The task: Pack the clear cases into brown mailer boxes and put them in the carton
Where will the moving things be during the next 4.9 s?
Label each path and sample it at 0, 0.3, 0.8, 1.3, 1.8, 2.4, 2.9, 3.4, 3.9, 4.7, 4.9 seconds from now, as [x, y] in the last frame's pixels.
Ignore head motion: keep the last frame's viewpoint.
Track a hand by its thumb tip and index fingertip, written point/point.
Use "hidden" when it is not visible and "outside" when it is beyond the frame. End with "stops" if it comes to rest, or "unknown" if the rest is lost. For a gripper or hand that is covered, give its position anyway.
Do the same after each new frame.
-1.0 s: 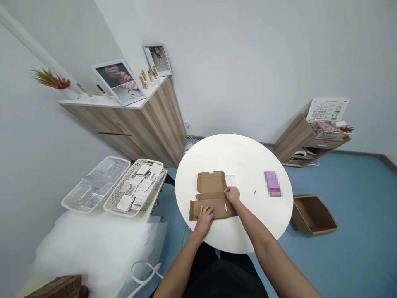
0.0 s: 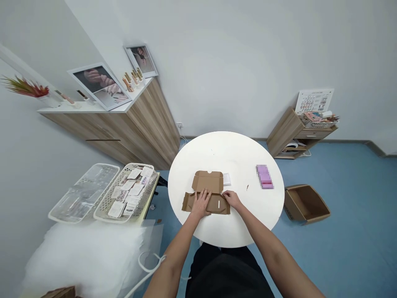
brown mailer box: [207, 195] [208, 201] [208, 202] [207, 201] [208, 200] [209, 200] [209, 200] [210, 199] [207, 195] [199, 185] [200, 185]
left hand: [211, 213]/[212, 191] [216, 217]/[212, 195] [219, 217]/[212, 197] [219, 216]/[212, 196] [218, 218]/[213, 197] [206, 220]/[201, 199] [191, 214]/[192, 211] [202, 209]/[200, 210] [198, 207]/[197, 201] [204, 203]/[193, 185] [204, 202]/[193, 184]
right hand: [226, 196]/[221, 196] [231, 202]/[231, 194] [231, 209]/[230, 208] [220, 205]/[223, 206] [224, 204]/[225, 204] [219, 222]/[212, 196] [220, 221]/[211, 196] [219, 221]/[212, 196] [217, 218]/[210, 193] [223, 181]/[230, 177] [223, 180]/[228, 176]

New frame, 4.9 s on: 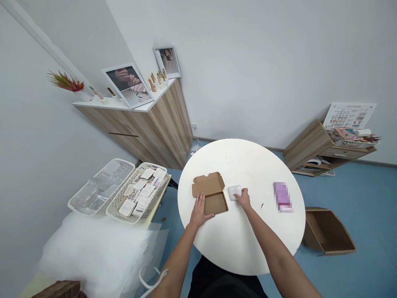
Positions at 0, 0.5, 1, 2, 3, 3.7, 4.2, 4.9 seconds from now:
brown mailer box: [211, 195] [221, 197] [228, 201] [231, 208] [231, 223] [230, 210] [229, 208] [228, 207]
white foam-wrapped case: [234, 192] [227, 205] [228, 215] [230, 216] hidden hidden hidden hidden
left hand: [214, 214]/[205, 193] [225, 221]/[215, 196] [230, 225]/[223, 200] [217, 197]/[217, 186] [217, 239]/[221, 222] [215, 210]/[216, 205] [215, 200]/[217, 199] [215, 211]/[219, 201]
right hand: [236, 193]/[241, 189] [230, 204]/[233, 202] [231, 216]/[233, 211] [244, 194]/[241, 191] [250, 241]/[242, 222] [246, 212]/[244, 209] [240, 204]/[245, 205] [241, 214]/[237, 200]

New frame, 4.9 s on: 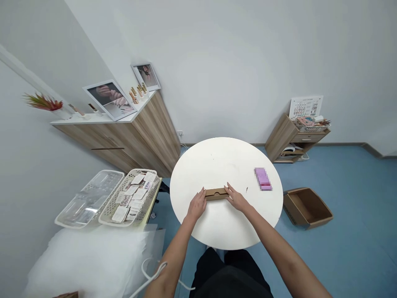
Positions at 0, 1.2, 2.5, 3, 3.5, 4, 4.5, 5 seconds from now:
brown mailer box: [216, 194] [377, 233] [306, 205] [283, 210] [278, 211] [281, 212] [313, 213] hidden
open brown carton: [306, 207] [306, 207] [306, 201] [288, 201] [286, 200] [288, 203] [291, 209] [291, 209]
left hand: [205, 199]/[208, 190] [342, 225]/[352, 220] [297, 214]/[296, 215] [279, 215]/[279, 217] [279, 214]/[279, 217] [282, 214]/[281, 213] [313, 218]/[309, 213] [310, 247]/[299, 238]
right hand: [228, 198]/[224, 187] [378, 248]/[372, 234] [311, 211]/[308, 206] [288, 211]/[283, 207] [277, 213]/[273, 208] [279, 207]/[277, 206] [312, 209]/[306, 206] [319, 213]/[310, 208]

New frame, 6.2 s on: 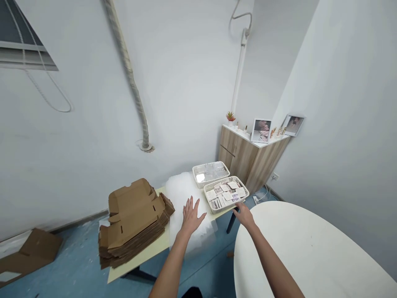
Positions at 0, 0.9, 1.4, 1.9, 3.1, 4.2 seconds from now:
clear plastic case: hidden [212, 160] [226, 162] [313, 247] [313, 284] [287, 263]
left hand: [204, 212]/[199, 199] [206, 188]/[205, 180] [226, 174]/[224, 172] [304, 241]/[303, 244] [285, 263]/[280, 263] [221, 208]/[224, 203]
right hand: [234, 209]/[234, 205] [215, 167]/[219, 163] [228, 177]/[232, 170] [304, 255]/[308, 244] outside [244, 206]/[244, 202]

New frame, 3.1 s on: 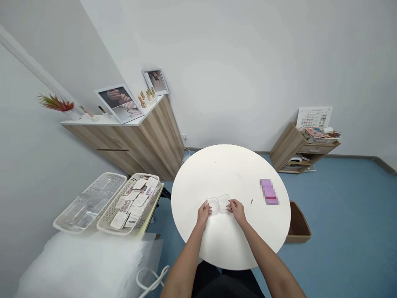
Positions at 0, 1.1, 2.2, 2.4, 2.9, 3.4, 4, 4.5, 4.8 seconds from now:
clear plastic case: [218, 204] [200, 214] [200, 214] [200, 214] [215, 206] [218, 206] [216, 208] [216, 205] [216, 192]
card of dark press-on nails: hidden hidden [164, 186] [197, 194] [211, 208] [212, 209] [217, 209] [216, 205] [216, 192]
left hand: [210, 201]/[210, 203] [137, 230]/[139, 220] [160, 217]/[155, 206] [189, 218]/[184, 203] [209, 217]/[209, 202] [210, 215]/[210, 202] [212, 222]/[213, 208] [213, 224]/[217, 210] [214, 209]/[217, 198]
right hand: [229, 199]/[228, 203] [159, 202]/[158, 196] [171, 186]/[176, 186] [201, 192]/[205, 191] [216, 208]/[216, 206] [231, 207]/[231, 205] [221, 218]/[215, 210] [221, 221]/[217, 209] [222, 205]/[217, 196]

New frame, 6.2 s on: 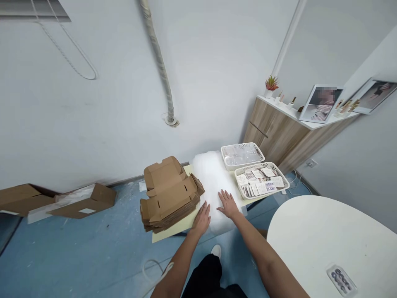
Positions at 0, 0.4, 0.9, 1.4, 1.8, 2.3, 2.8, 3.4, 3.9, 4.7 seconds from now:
white foam sheet: [215, 190] [215, 190] [217, 194] [218, 193] [220, 185] [260, 174] [342, 262] [298, 252] [295, 241] [293, 238]
left hand: [209, 216]/[211, 205] [208, 210]/[210, 197] [213, 186]/[218, 183] [208, 169]/[215, 165] [206, 152]/[211, 149] [271, 186]/[275, 186] [321, 262]/[331, 267] [279, 256]/[284, 263] [288, 263]/[298, 258] [285, 265]/[292, 248]
right hand: [219, 207]/[218, 194] [222, 196]/[219, 196] [230, 186]/[226, 184] [228, 175]/[223, 173] [228, 156]/[223, 153] [299, 195]/[291, 184] outside outside [313, 263]/[311, 251] [310, 256]/[318, 244]

